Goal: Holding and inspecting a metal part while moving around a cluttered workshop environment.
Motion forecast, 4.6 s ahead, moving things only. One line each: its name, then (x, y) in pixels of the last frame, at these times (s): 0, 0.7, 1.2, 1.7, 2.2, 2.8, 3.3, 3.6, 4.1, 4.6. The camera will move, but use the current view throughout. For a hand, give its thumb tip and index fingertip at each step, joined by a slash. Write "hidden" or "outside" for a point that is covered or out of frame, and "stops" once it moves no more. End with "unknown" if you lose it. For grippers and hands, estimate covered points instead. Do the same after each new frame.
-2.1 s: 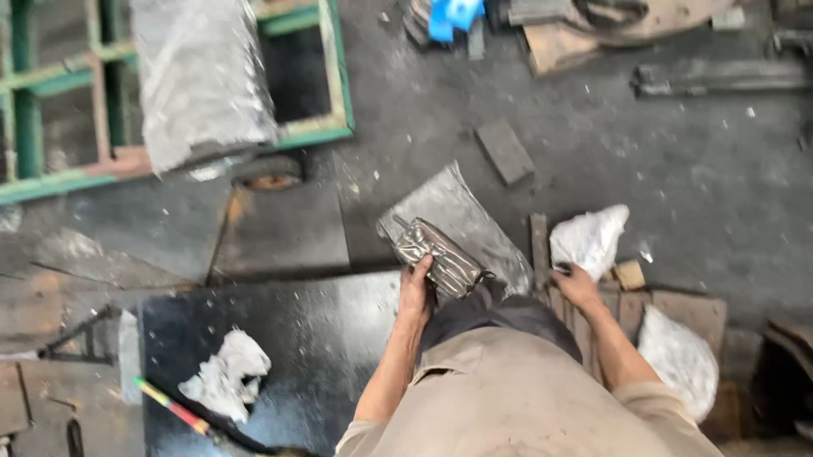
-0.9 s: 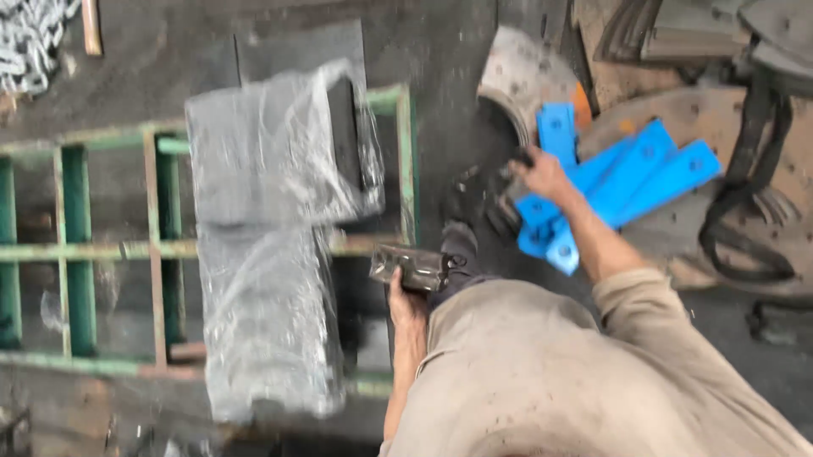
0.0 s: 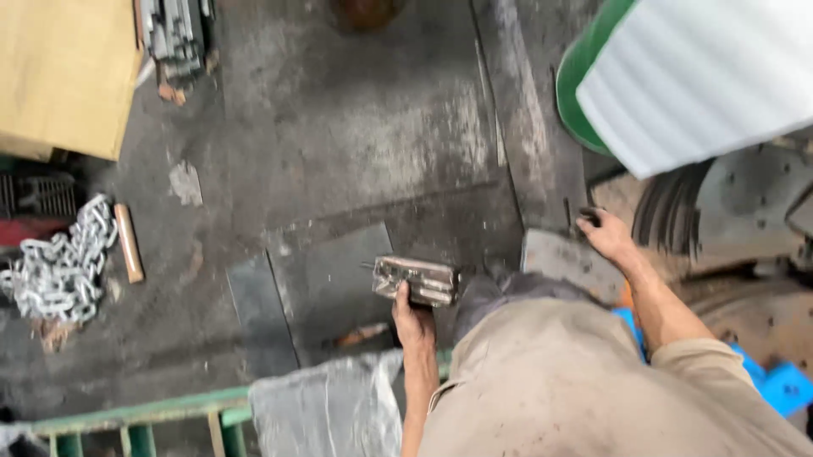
shiny plastic-wrapped metal part: (415, 281) (392, 69) outside outside outside outside outside outside outside outside
small dark block: (588, 218) (523, 124) outside outside outside outside outside outside outside outside
left hand: (399, 284)/(405, 272) (381, 59)/(389, 65) outside outside outside outside outside outside outside outside
right hand: (579, 220)/(584, 211) (514, 121)/(525, 123) (571, 111)/(577, 118) outside outside outside outside outside outside outside

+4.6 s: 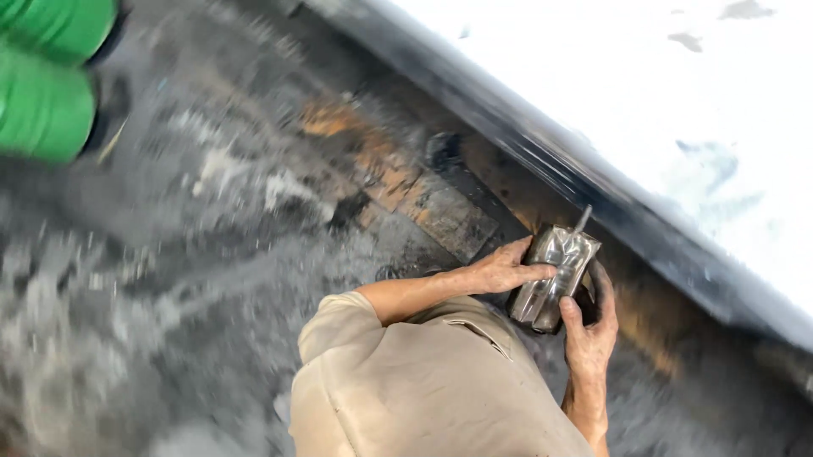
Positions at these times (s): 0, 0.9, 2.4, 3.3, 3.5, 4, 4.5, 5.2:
shiny plastic-wrapped metal part: (554, 278) (532, 379) (609, 425) (614, 437) (613, 437) (612, 433) (610, 427) (610, 426)
left hand: (552, 273)/(554, 244) (518, 372)/(508, 354) (595, 418)/(575, 389) (602, 431)/(580, 403) (601, 430)/(581, 402) (598, 424)/(580, 398) stops
right hand: (563, 296)/(596, 264) (557, 386)/(536, 348) (652, 442)/(622, 400) (654, 445)/(625, 409) (653, 445)/(626, 410) (656, 444)/(625, 409) (653, 437)/(623, 402) (654, 435)/(622, 401)

